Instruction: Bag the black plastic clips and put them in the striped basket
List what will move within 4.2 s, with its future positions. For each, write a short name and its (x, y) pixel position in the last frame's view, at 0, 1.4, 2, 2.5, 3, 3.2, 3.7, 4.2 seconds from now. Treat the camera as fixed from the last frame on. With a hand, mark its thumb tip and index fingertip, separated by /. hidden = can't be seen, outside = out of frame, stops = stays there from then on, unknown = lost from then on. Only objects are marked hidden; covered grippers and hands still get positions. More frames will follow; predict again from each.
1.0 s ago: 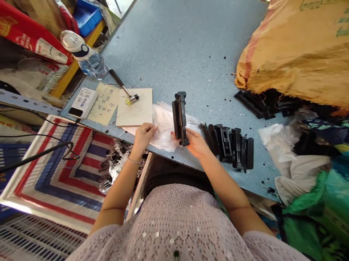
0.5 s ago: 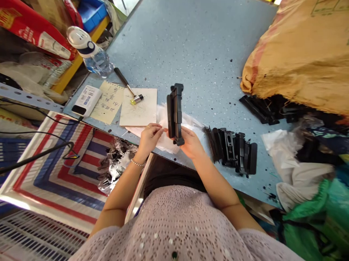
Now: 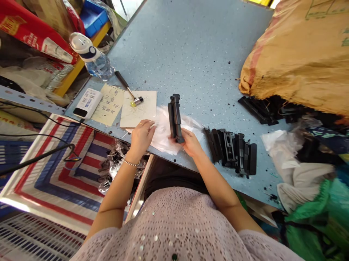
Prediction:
black plastic clip: (175, 118) (137, 162) hidden hidden hidden hidden hidden hidden
black plastic clip: (213, 144) (210, 139) (193, 127) (180, 131) (173, 135) (168, 134) hidden hidden
black plastic clip: (228, 149) (228, 149) (228, 149) (228, 149) (228, 149) (228, 149) (228, 149) (210, 129)
clear plastic bag: (162, 132) (137, 161) hidden hidden hidden hidden hidden hidden
left hand: (152, 127)/(156, 122) (145, 165)/(141, 168) (163, 128)/(162, 131) (156, 131)/(163, 126) (174, 161)/(190, 152) (172, 165)/(185, 153) unknown
right hand: (179, 131)/(174, 134) (217, 149)/(217, 139) (199, 135)/(192, 132) (187, 141)/(180, 140) (182, 142)/(183, 134) (179, 151)/(178, 151) (234, 140)/(221, 136) (208, 138)/(202, 132)

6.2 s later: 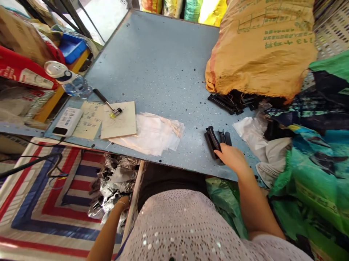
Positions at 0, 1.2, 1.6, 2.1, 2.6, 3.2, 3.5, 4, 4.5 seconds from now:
black plastic clip: (213, 143) (159, 131) (152, 132) (118, 188) hidden hidden hidden hidden hidden
black plastic clip: (226, 139) (226, 139) (226, 139) (226, 139) (226, 151) (192, 130) (176, 125) (155, 127) (160, 143)
clear plastic bag: hidden (149, 135) (153, 131) (121, 185) hidden hidden hidden hidden hidden
clear plastic bag: hidden hidden hidden hidden hidden (158, 131) (158, 134) (151, 133) (151, 132)
left hand: (137, 196)/(129, 200) (139, 137)/(144, 127) (154, 154)/(164, 140) (119, 191)/(124, 181) (138, 183)/(135, 185) (160, 141)/(158, 140) (158, 138)/(157, 140) (152, 137)/(148, 139) (142, 138)/(145, 126)
right hand: (217, 149)/(220, 150) (166, 138)/(164, 137) (160, 138)/(161, 130) (186, 150)/(179, 145) (230, 144)/(221, 140) (196, 139)/(191, 137) (180, 135)/(176, 133) (160, 134)/(157, 136) (172, 146)/(169, 143)

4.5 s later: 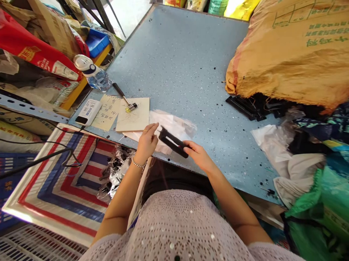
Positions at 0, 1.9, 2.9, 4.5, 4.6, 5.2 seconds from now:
orange woven sack: (294, 45) (318, 19) (288, 17) (277, 59) (270, 68) (275, 60)
green printed sack: (327, 203) (327, 203) (327, 203) (327, 203) (327, 203) outside
left hand: (154, 135)/(159, 123) (241, 103)/(241, 93) (209, 44)/(207, 49) (222, 90)/(211, 96) (219, 100)/(213, 103) (313, 194)/(347, 186)
right hand: (184, 147)/(181, 143) (339, 93)/outside (269, 70)/(265, 75) outside outside outside

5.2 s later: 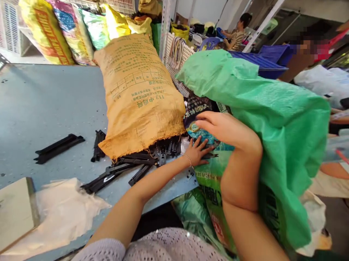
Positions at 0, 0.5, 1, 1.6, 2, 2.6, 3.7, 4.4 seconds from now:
orange woven sack: (139, 94) (139, 94) (138, 91) (134, 84) (125, 121) stops
green printed sack: (262, 138) (261, 157) (152, 196) stops
black plastic clip: hidden hidden hidden (148, 166) (146, 167) (104, 213) (83, 230) (83, 230)
black plastic clip: hidden hidden hidden hidden (132, 154) (132, 154) (98, 192) (106, 204)
black plastic clip: hidden hidden hidden hidden hidden hidden (117, 174) (127, 171)
left hand: (207, 163)/(212, 147) (196, 172)/(200, 157) (133, 140)/(135, 135) (96, 121)/(93, 117) (105, 198)/(108, 187) (112, 201)/(118, 195) (99, 198)/(98, 180) (105, 201)/(107, 203)
right hand: (199, 119)/(195, 116) (239, 94)/(262, 85) (172, 135)/(171, 136) (138, 140)/(145, 132) (146, 171)/(152, 172) (123, 191)/(129, 188) (104, 199)/(103, 197) (122, 181)/(123, 181)

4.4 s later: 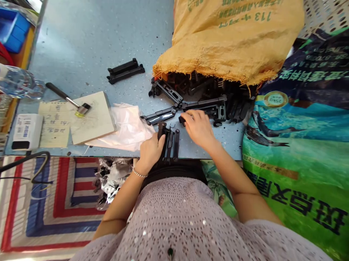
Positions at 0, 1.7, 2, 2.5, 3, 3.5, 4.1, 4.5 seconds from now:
black plastic clip: (174, 145) (174, 145) (174, 145) (174, 145) (174, 145) (174, 145) (193, 148) (210, 143)
black plastic clip: (162, 138) (170, 146) (170, 146) (170, 146) (170, 146) (170, 146) (183, 140) (192, 137)
black plastic clip: (188, 116) (152, 138) (157, 140) (167, 144) (167, 144) (167, 144) (167, 144) (183, 157)
black plastic clip: (210, 104) (156, 101) (150, 137) (142, 138) (154, 140) (160, 146) stops
black plastic clip: hidden (204, 112) (204, 112) (204, 112) (198, 102) (167, 137) (149, 142) (162, 158)
left hand: (165, 135)/(163, 138) (158, 142)/(152, 126) (151, 128)/(161, 129) (132, 126)/(144, 124) (159, 141)/(153, 127) (171, 136)/(170, 130) (152, 137)/(155, 136) (166, 144)/(172, 150)
right hand: (182, 124)/(180, 125) (159, 120)/(153, 104) (161, 127)/(163, 121) (154, 158)/(160, 157) (199, 109)/(196, 102) (175, 118)/(178, 127) (185, 146)/(182, 138) (182, 145)/(168, 141)

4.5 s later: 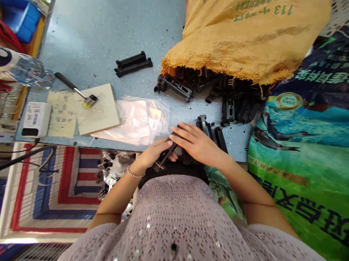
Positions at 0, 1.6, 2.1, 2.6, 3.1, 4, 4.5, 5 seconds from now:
black plastic clip: (188, 154) (184, 143) (184, 143) (184, 143) (184, 143) (184, 143) (184, 143) (190, 147)
black plastic clip: (166, 141) (166, 141) (181, 146) (160, 125) (147, 120) (132, 141) (105, 171) hidden
black plastic clip: (166, 154) (136, 132) hidden hidden hidden hidden hidden hidden
clear plastic bag: hidden hidden hidden (136, 123) (134, 123) (129, 127) (111, 165) hidden
left hand: (171, 140)/(176, 146) (140, 162)/(146, 150) (123, 193)/(121, 197) (129, 146)/(132, 147) (128, 131)/(128, 130) (124, 140)/(126, 124) (115, 188)/(123, 173) (133, 168)/(129, 175)
right hand: (186, 142)/(172, 138) (149, 144)/(150, 148) (187, 135)/(173, 131) (175, 133)/(171, 126) (153, 140)/(145, 129) (148, 145)/(145, 140) (147, 172)/(135, 170) (196, 137)/(183, 137)

